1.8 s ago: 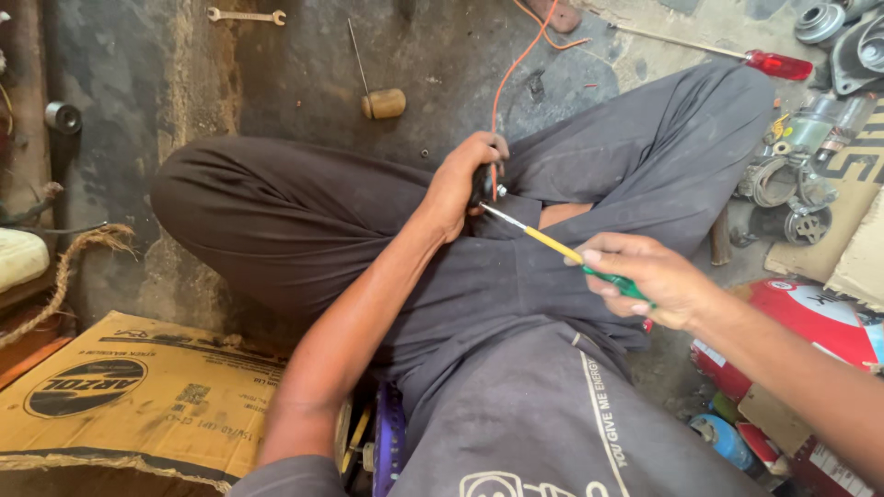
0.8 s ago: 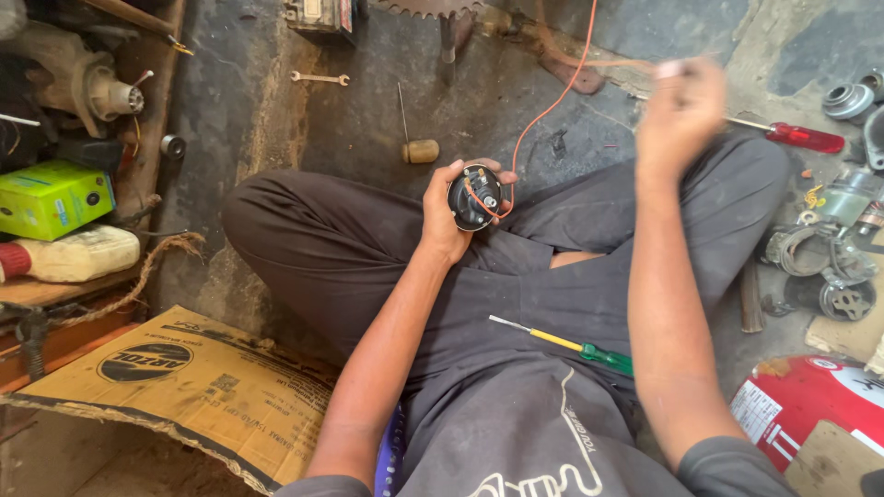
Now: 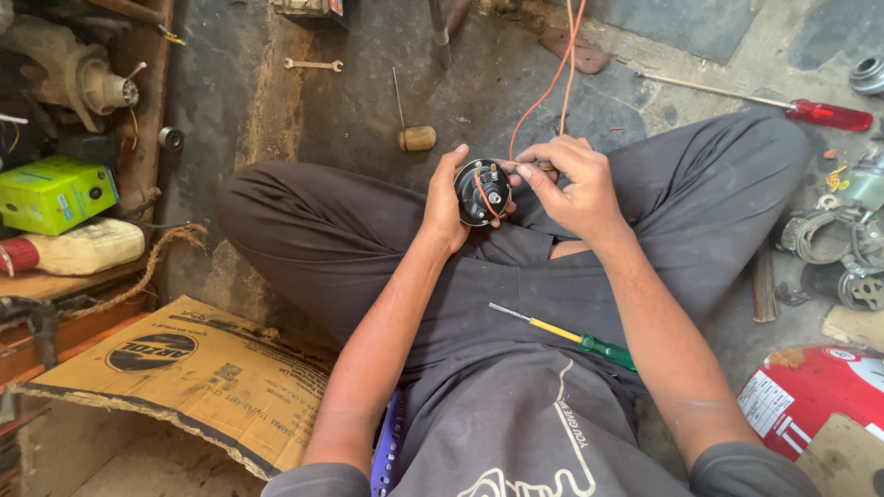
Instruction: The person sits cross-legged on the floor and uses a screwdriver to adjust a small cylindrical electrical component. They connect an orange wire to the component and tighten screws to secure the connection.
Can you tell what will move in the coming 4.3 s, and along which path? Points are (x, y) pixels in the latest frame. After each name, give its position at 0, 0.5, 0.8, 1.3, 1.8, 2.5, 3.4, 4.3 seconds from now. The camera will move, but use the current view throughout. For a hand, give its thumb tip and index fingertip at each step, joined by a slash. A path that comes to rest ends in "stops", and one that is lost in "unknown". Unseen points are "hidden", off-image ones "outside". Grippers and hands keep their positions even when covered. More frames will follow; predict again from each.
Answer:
green and yellow screwdriver: (566, 335) (566, 335) (566, 335) (566, 335) (566, 335) (566, 335) (566, 335) (547, 281)
pale orange wire with bare tip: (568, 90) (560, 96) (559, 99) (559, 103) (558, 106) (555, 104) (531, 87) (531, 87)
bright orange lead wire: (536, 104) (530, 107) (529, 109) (524, 113) (522, 115) (519, 115) (518, 116) (512, 115)
left hand: (459, 147)/(509, 167) (456, 144)/(508, 170) (456, 144)/(508, 171) (454, 144)/(503, 171) (452, 143)/(502, 173) (451, 142)/(501, 173) (456, 151)/(490, 162) (476, 161)/(505, 169)
right hand: (522, 169)/(524, 160) (509, 171)/(512, 166) (509, 172)/(513, 167) (507, 176)/(511, 171) (507, 177)/(510, 172) (508, 175)/(510, 172) (607, 304)/(616, 291) (579, 315)/(580, 282)

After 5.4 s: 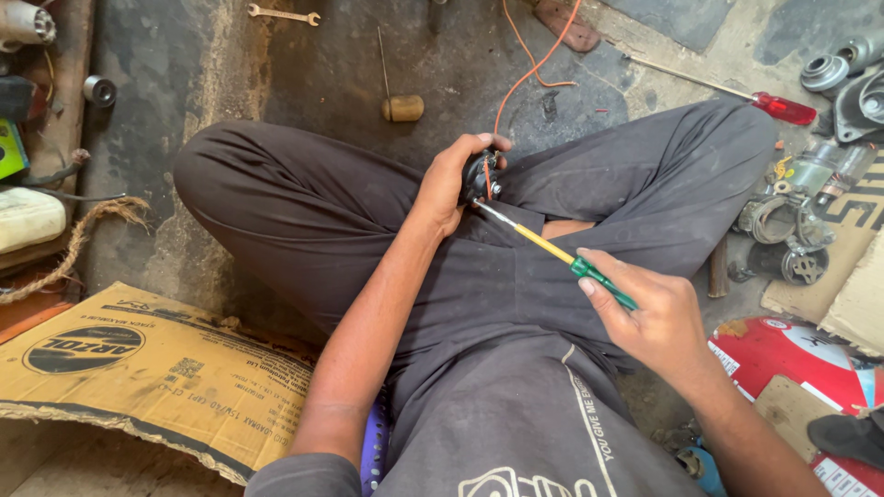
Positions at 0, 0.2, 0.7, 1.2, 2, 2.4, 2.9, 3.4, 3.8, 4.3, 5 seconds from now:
round black electric horn: (479, 177) (478, 176) (479, 180) (483, 180) (459, 159) (465, 158) (466, 157) (472, 158) stops
green and yellow screwdriver: (557, 251) (556, 250) (552, 255) (544, 258) (543, 306) stops
pale orange wire with bare tip: (530, 58) (530, 58) (530, 58) (530, 58) (509, 23) (672, 17) (576, 49) (569, 55) (567, 60) (563, 64) (560, 69)
bright orange lead wire: (517, 84) (516, 85) (507, 90) (513, 86) (551, 59) (552, 65) (537, 68) (540, 70) (538, 72) stops
left hand: (481, 136)/(504, 147) (478, 136)/(503, 146) (480, 143)/(500, 154) (486, 147)/(505, 158) (437, 119)/(481, 119) (445, 116)/(490, 120) (444, 114)/(488, 125) (440, 109)/(492, 129) stops
right hand: (585, 282)/(588, 251) (587, 282)/(587, 249) (575, 285)/(578, 256) (586, 274)/(563, 291) (536, 81)/(544, 69) (748, 15)/(780, 5) (508, 143)/(510, 131) (504, 142)/(506, 132) stops

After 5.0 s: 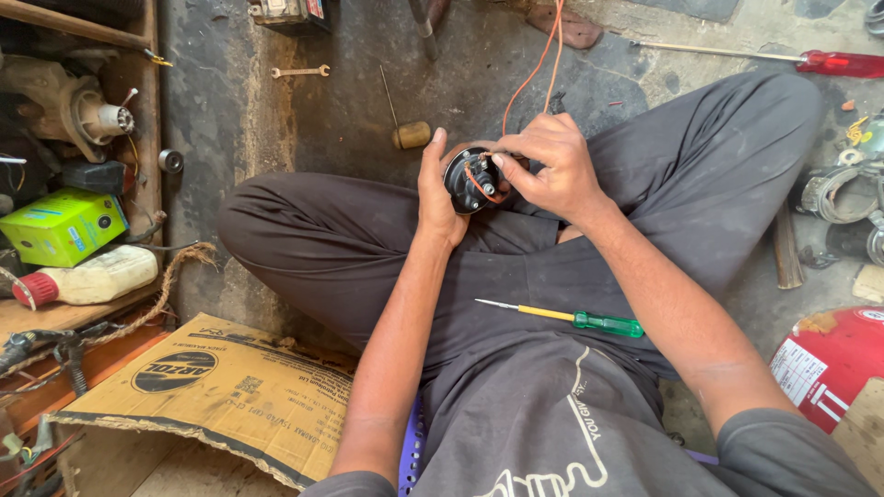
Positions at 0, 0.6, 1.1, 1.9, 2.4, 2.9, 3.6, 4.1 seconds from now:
round black electric horn: (474, 179) (464, 180) (478, 189) (486, 192) stops
green and yellow screwdriver: (559, 315) (559, 315) (570, 324) (545, 266) (547, 267) (548, 265) (550, 267) (549, 273)
bright orange lead wire: (524, 86) (508, 93) (501, 103) (505, 105) (506, 104) (506, 105) (503, 107) (504, 114)
left hand: (435, 131)/(494, 147) (447, 143)/(474, 142) (468, 156)/(494, 147) (480, 160)/(508, 151) (479, 160)/(507, 152) (479, 161)/(507, 153) (482, 163)/(507, 156) (485, 168)/(509, 165)
right hand: (497, 160)/(499, 151) (599, 236)/(606, 223) (605, 342)/(602, 315) (571, 294)/(570, 267) (573, 294)/(573, 267) (576, 295)/(574, 267) (576, 294)/(570, 267) (571, 295)/(565, 272)

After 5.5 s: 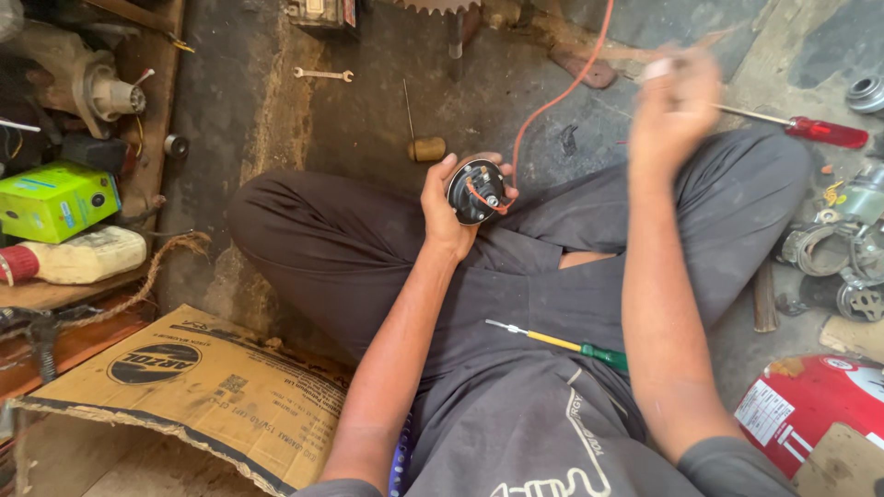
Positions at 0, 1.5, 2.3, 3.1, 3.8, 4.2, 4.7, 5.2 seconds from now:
round black electric horn: (475, 191) (484, 195) (482, 195) (485, 196) (483, 196) (477, 200) (488, 207) (490, 208)
green and yellow screwdriver: (564, 344) (564, 344) (564, 344) (564, 344) (564, 344) (564, 344) (569, 303) (561, 286)
pale orange wire with bare tip: (622, 54) (579, 102) (574, 107) (572, 111) (569, 110) (555, 119) stops
bright orange lead wire: (546, 108) (544, 115) (537, 118) (537, 121) (534, 120) (531, 135) (519, 136) (516, 141)
left hand: (448, 157)/(496, 159) (460, 158)/(505, 166) (455, 155)/(503, 166) (454, 153)/(505, 168) (451, 155)/(501, 167) (464, 166)/(493, 162) (479, 174)/(511, 174) (485, 174)/(514, 176)
right hand: (664, 61)/(685, 48) (512, 175)/(520, 168) (511, 176)/(519, 169) (511, 177)/(518, 171) (513, 174)/(520, 170) (598, 302)/(609, 289) (616, 371)/(611, 328) (587, 313)/(594, 309)

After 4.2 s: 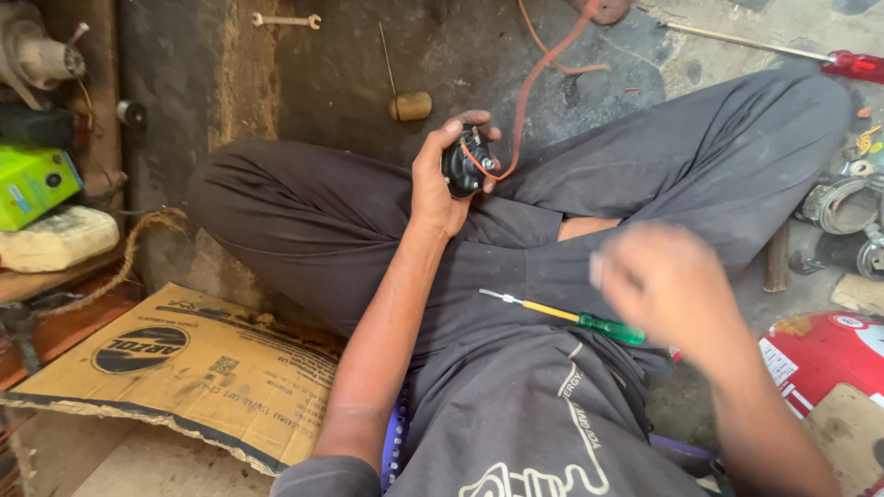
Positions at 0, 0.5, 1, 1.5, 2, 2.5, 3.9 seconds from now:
round black electric horn: (467, 163) (479, 171) stops
green and yellow screwdriver: (562, 315) (566, 270) (557, 254) (563, 264) (563, 260) stops
bright orange lead wire: (526, 86) (512, 87) (509, 93) stops
left hand: (451, 124)/(484, 118) (468, 133)/(504, 132) (474, 133)/(507, 134) stops
right hand: (599, 272)/(611, 258) (616, 340)/(611, 296) (587, 280)/(594, 276) (600, 295)/(601, 268) stops

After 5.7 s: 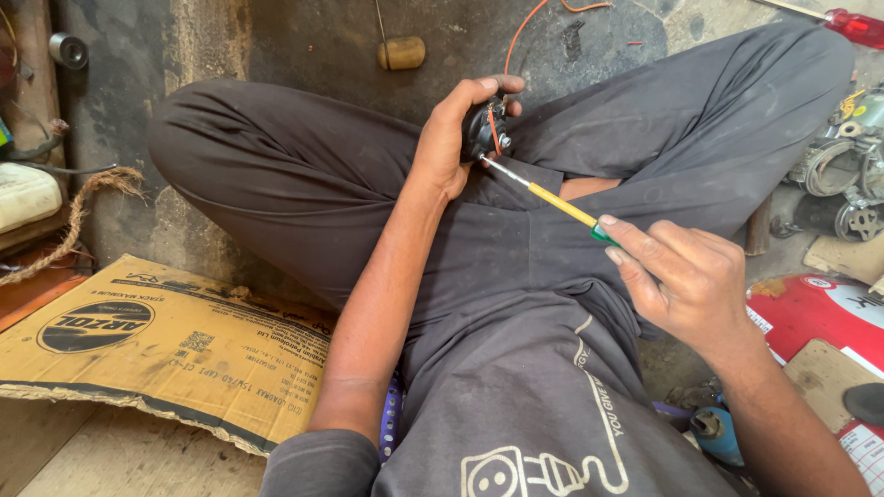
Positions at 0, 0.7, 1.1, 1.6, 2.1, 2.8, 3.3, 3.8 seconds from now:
round black electric horn: (485, 128) (483, 135) (489, 137) (489, 141) (491, 140) (461, 117) (475, 116) (477, 118)
green and yellow screwdriver: (576, 214) (567, 220) (571, 216) (559, 219) (552, 231) (564, 274) stops
pale orange wire with bare tip: (576, 10) (576, 10) (576, 10) hidden hidden outside outside outside
bright orange lead wire: (512, 41) (508, 55) (511, 56) (503, 64) (505, 57) (550, 10) (559, 16) (559, 10)
left hand: (485, 85)/(517, 87) (480, 93)/(506, 102) (490, 97)/(515, 103) (493, 102)/(515, 108) (494, 105)/(518, 104) (438, 77)/(488, 70) (455, 76)/(505, 81) (454, 73)/(503, 82)
right hand: (615, 254)/(608, 220) (603, 257)/(598, 229) (614, 256)/(602, 221) (586, 256)/(574, 227) (589, 243)/(562, 241) (546, 16)/outside outside (529, 96)/(529, 73)

